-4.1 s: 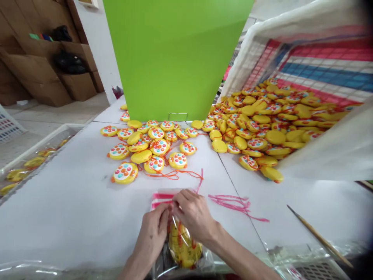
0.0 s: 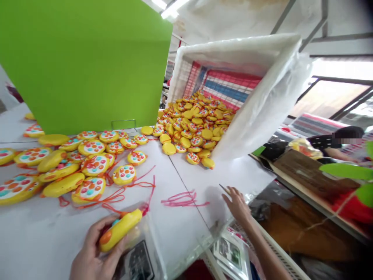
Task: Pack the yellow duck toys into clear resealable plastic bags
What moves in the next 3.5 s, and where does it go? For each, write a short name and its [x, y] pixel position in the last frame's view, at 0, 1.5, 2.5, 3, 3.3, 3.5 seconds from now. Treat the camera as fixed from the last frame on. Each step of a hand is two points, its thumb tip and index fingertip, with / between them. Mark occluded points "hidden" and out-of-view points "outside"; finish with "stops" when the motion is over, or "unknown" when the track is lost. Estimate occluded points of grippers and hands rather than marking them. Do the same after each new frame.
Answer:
yellow duck toy: [121, 229] [118, 230] [105, 233] [111, 242] [116, 249] hidden
thin wooden-handled tool: [228, 194] [145, 232] [211, 203] [228, 195] stops
left hand: [126, 230]/[116, 217] [116, 237]/[117, 216] [105, 227]/[103, 217] unknown
right hand: [226, 194]/[225, 189] [138, 230]/[140, 240] unknown

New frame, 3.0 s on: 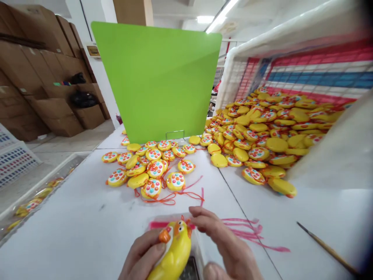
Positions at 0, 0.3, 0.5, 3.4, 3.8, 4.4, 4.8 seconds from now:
yellow duck toy: [165, 243] [170, 253] hidden hidden hidden [177, 236] [175, 241]
clear resealable plastic bag: [192, 257] [192, 257] [192, 257] [192, 257] [192, 257] [192, 257] [164, 236]
right hand: [200, 263]/[191, 222] [186, 231]/[173, 224] [198, 225]/[193, 210] unknown

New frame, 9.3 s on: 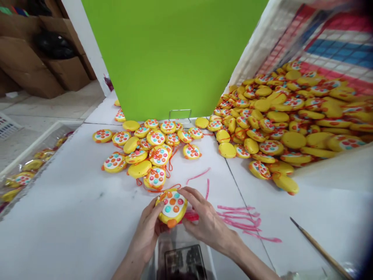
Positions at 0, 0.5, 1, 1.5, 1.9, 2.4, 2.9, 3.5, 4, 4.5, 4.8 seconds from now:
yellow duck toy: [172, 207] [175, 207] [175, 207] [170, 217] [175, 218] [181, 221] [182, 214] [199, 229] [192, 226] [191, 238] [194, 261]
clear resealable plastic bag: [184, 250] [184, 250] [184, 250] [184, 250] [184, 250] [184, 250] [184, 250] [184, 250] [184, 250] [186, 261] [188, 263]
left hand: [166, 200]/[169, 196] [171, 213]/[166, 194] [171, 216]/[168, 197] unknown
right hand: [191, 220]/[175, 193] [172, 210]/[177, 189] [172, 215]/[177, 195] [177, 225]/[169, 207] [178, 227]/[175, 208] [181, 231]/[178, 215] [189, 208]/[186, 205] [208, 225]/[203, 218] [204, 232]/[195, 211] [202, 239]/[191, 218] [197, 242]/[191, 242]

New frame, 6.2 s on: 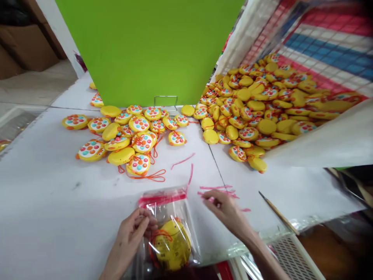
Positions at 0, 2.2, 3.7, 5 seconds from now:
yellow duck toy: [177, 138] [176, 163] [170, 228] [175, 239]
clear resealable plastic bag: hidden [167, 213] [166, 235] [171, 236]
left hand: [153, 216]/[152, 219] [160, 218]/[167, 214] [154, 213]/[155, 224] [159, 215]/[164, 217]
right hand: [209, 200]/[204, 200] [177, 169]/[173, 158] [177, 217]/[167, 216] [182, 195]/[177, 197]

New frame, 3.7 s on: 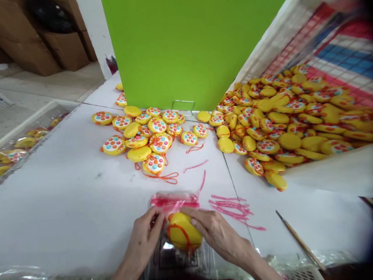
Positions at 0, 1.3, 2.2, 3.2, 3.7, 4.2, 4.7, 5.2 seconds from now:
yellow duck toy: [185, 231] [188, 242] [188, 238] hidden hidden hidden hidden hidden
yellow duck toy: [189, 138] [189, 138] [189, 138] [189, 138] [188, 134] [184, 167] [196, 213] [208, 196]
left hand: [167, 213]/[167, 224] [171, 216]/[176, 219] [169, 216]/[170, 221] unknown
right hand: [190, 221]/[180, 219] [194, 200]/[189, 202] [197, 213]/[196, 214] [235, 188]/[230, 180] [190, 146]/[185, 131] [187, 183]/[181, 170] [186, 224]/[185, 212] [202, 197]/[197, 193]

